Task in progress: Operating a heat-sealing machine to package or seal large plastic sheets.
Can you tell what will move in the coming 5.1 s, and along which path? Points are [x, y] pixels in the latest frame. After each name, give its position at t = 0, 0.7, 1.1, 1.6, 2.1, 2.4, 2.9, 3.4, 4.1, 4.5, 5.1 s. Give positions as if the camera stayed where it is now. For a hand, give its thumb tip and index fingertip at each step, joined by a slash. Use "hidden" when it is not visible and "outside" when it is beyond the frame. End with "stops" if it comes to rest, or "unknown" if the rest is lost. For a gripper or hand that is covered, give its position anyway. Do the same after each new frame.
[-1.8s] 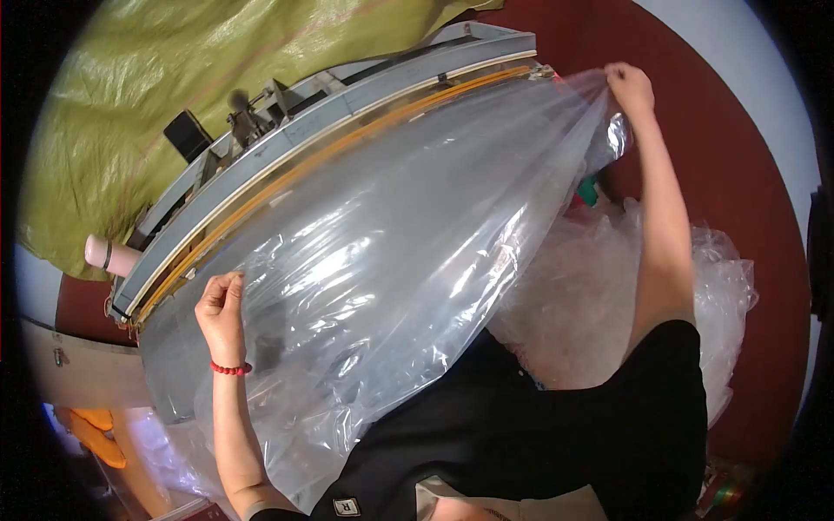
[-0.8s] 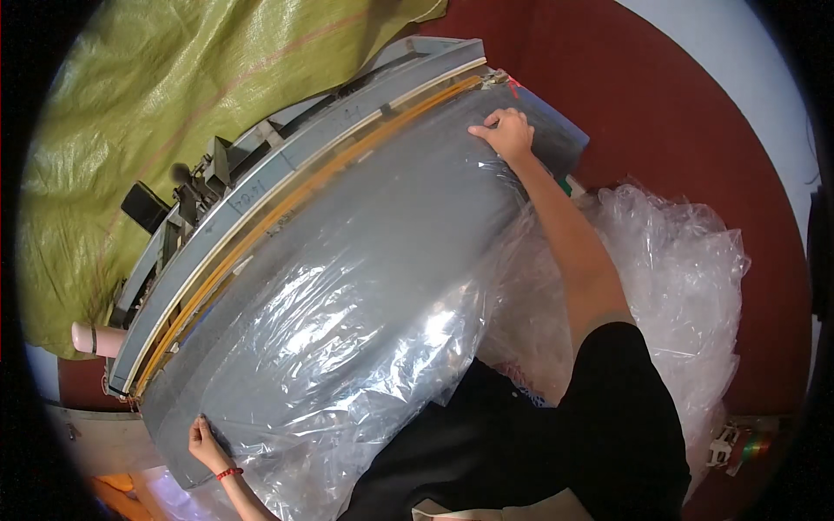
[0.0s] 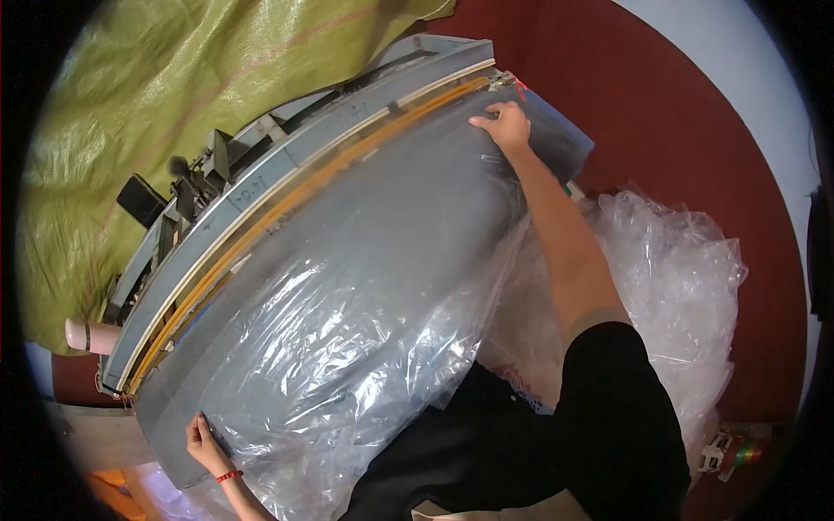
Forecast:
large clear plastic sheet: [365, 306] [317, 382] [295, 394] [321, 386] [327, 384] [323, 343] [332, 305] [322, 315] [277, 419] [286, 452] [328, 441]
left hand: [199, 419]/[200, 416] [202, 474]/[202, 473] [172, 435]/[159, 425] [183, 418]/[181, 419] [181, 404]/[176, 404] [132, 402]/[141, 404] [137, 380]/[140, 383] [135, 385]/[137, 383] [165, 458]/[164, 454] [200, 479]/[197, 471] [166, 498]/[164, 493]
right hand: [474, 123]/[491, 110] [526, 102]/[528, 97] [533, 101]/[541, 103] [553, 96]/[561, 97] [594, 100]/[599, 101] [543, 83]/[540, 86] [483, 78]/[487, 82] [491, 72]/[488, 80] [360, 165]/[359, 137] [235, 371]/[240, 364] [610, 111]/[616, 116]

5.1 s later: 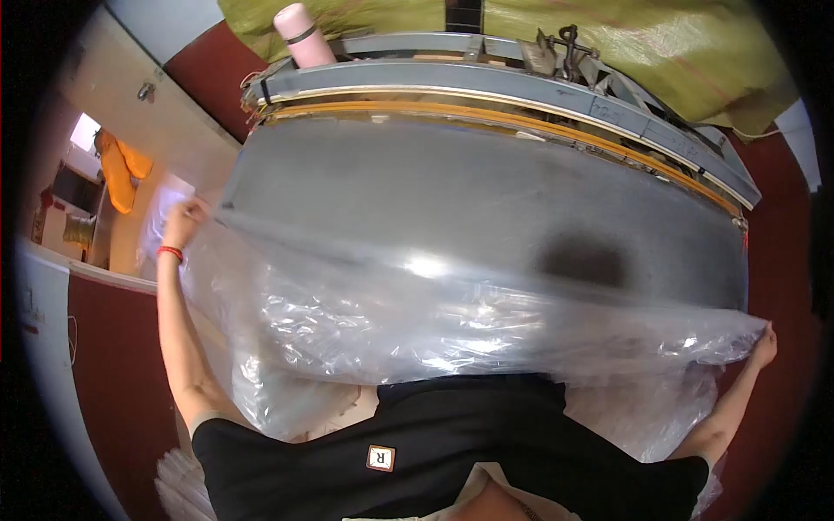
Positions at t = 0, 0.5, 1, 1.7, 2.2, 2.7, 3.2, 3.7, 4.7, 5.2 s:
large clear plastic sheet: [463, 319] [538, 281] [558, 320] [547, 318] [462, 278] [473, 275] [485, 281] [548, 240] [539, 246] [439, 265]
left hand: [201, 212]/[204, 207] [276, 156]/[262, 140] [599, 222]/[595, 221] [465, 351]/[489, 346] [320, 200]/[319, 170] [357, 176]/[350, 171] [363, 169]/[355, 165] [304, 115]/[305, 125] [307, 121]/[309, 122] [280, 199]/[281, 193]
right hand: [769, 318]/[767, 326] [748, 284]/[750, 289] [746, 287]/[746, 290] [747, 280]/[748, 285] [747, 280]/[749, 285] [753, 285]/[753, 290] [772, 326]/[771, 323] [741, 223]/[739, 226] [749, 233]/[748, 234] [534, 151]/[539, 118]

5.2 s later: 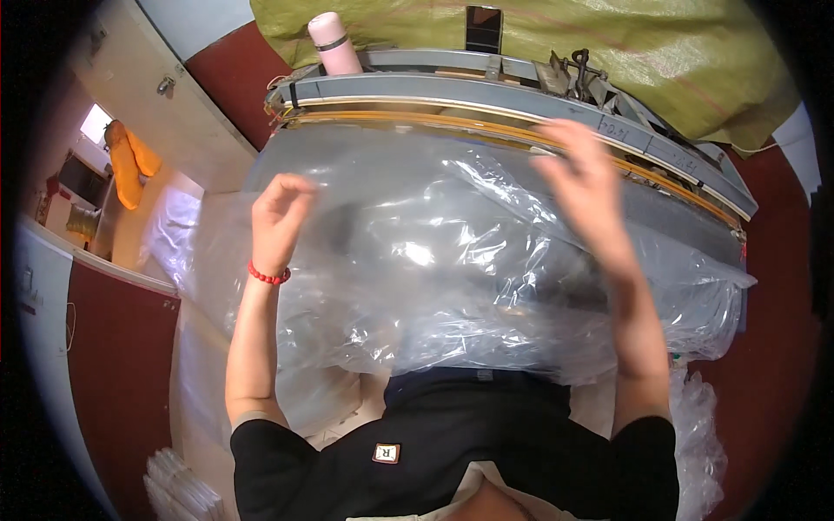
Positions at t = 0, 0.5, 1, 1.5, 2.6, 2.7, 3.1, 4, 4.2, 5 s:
large clear plastic sheet: [463, 267] [472, 289] [499, 326] [474, 306] [562, 313] [566, 310] [559, 322] [489, 282] [485, 289] [493, 289]
left hand: [310, 193]/[311, 188] [344, 310]/[343, 309] [419, 333]/[421, 329] [212, 189]/[212, 186] [630, 231]/[628, 231] [676, 283]/[670, 279] [690, 316]/[691, 316] [387, 210]/[383, 174] [377, 209]/[369, 177] [364, 152]/[358, 150]
right hand: [557, 163]/[562, 134] [636, 193]/[635, 193] [748, 295]/[746, 292] [755, 300]/[752, 300] [736, 281]/[737, 287] [735, 277]/[736, 284] [734, 277]/[735, 284] [739, 280]/[741, 285] [739, 280]/[740, 284] [769, 314]/[763, 310]

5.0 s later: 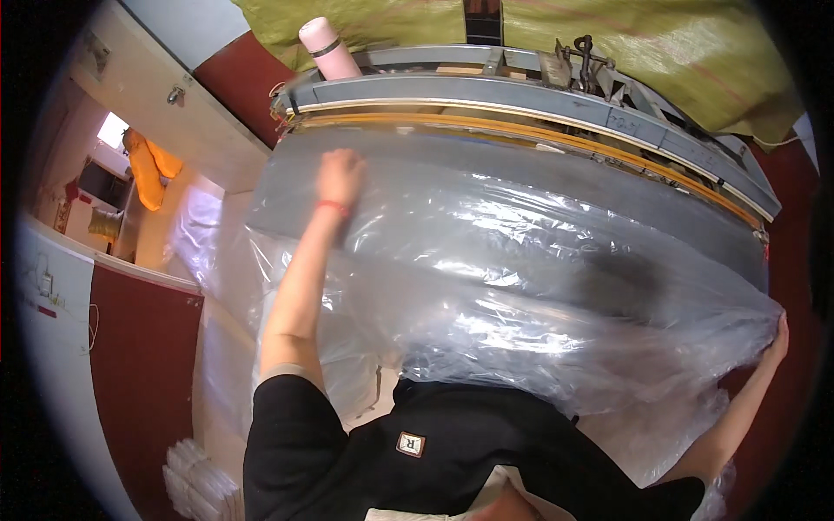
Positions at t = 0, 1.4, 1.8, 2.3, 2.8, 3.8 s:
large clear plastic sheet: [495, 293] [551, 259] [504, 291] [466, 325] [461, 291] [478, 270]
left hand: [362, 159]/[356, 158] [310, 131]/[308, 151] [397, 151]/[400, 159] [419, 212]/[419, 212] [402, 206]/[401, 185] [325, 160]/[317, 138]
right hand: [789, 315]/[784, 310] [760, 226]/[762, 228] [773, 347]/[777, 353] [458, 218]/[450, 192] [541, 152]/[533, 150] [767, 291]/[768, 297]

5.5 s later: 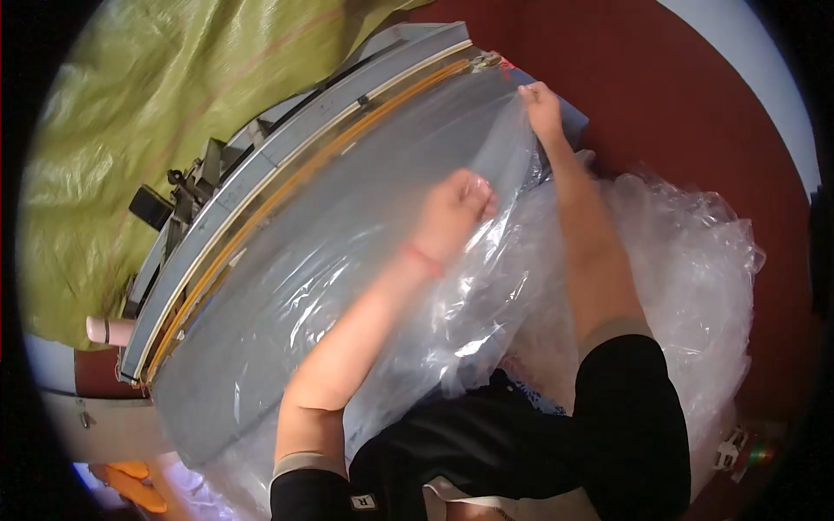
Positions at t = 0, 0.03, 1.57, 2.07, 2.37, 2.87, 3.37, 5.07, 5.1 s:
large clear plastic sheet: [404, 313] [402, 315] [349, 338] [311, 353] [321, 348] [322, 358] [331, 314] [288, 373] [289, 372]
left hand: [489, 201]/[483, 191] [494, 196]/[491, 187] [192, 419]/[177, 399] [204, 393]/[186, 373] [217, 366]/[203, 350] [202, 341]/[194, 337] [163, 351]/[170, 354] [196, 392]/[179, 387] [199, 391]/[181, 385]
right hand: [521, 89]/[526, 91] [522, 89]/[527, 91] [540, 85]/[545, 85] [542, 87]/[547, 87] [550, 84]/[554, 83] [603, 80]/[598, 78] [477, 67]/[482, 71] [392, 189]/[405, 186] [421, 183]/[433, 181]

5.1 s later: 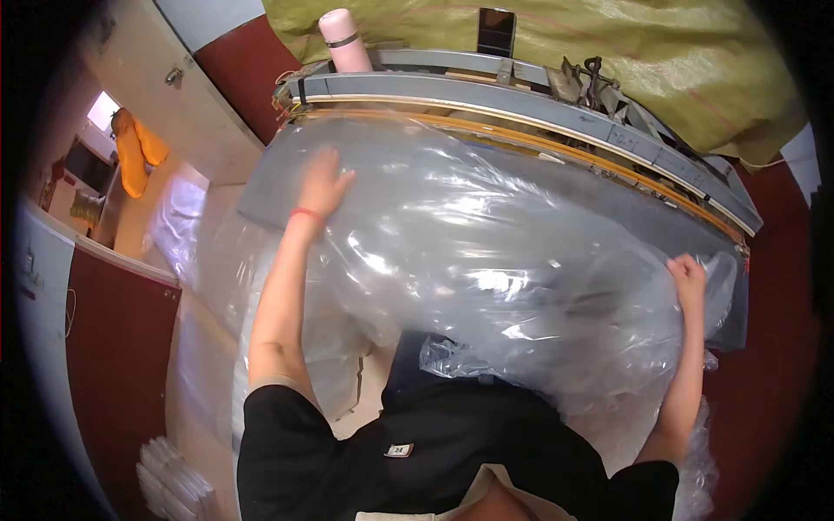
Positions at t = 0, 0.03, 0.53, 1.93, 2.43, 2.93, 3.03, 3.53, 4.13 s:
large clear plastic sheet: [482, 267] [484, 267] [512, 297] [546, 324] [548, 265] [547, 256] [541, 257] [530, 277] [513, 307]
left hand: [354, 175]/[341, 153] [360, 178]/[347, 154] [459, 220]/[460, 167] [539, 165]/[534, 161] [360, 112]/[361, 119] [349, 112]/[352, 115] [340, 116]/[345, 115] [370, 171]/[363, 167] [505, 255]/[520, 241]
right hand: [668, 259]/[674, 267] [679, 276]/[684, 283] [700, 376]/[700, 385] [707, 428]/[702, 435] [724, 232]/[721, 236] [728, 226]/[729, 228] [728, 226]/[729, 226] [717, 305]/[718, 312] [602, 257]/[609, 227]

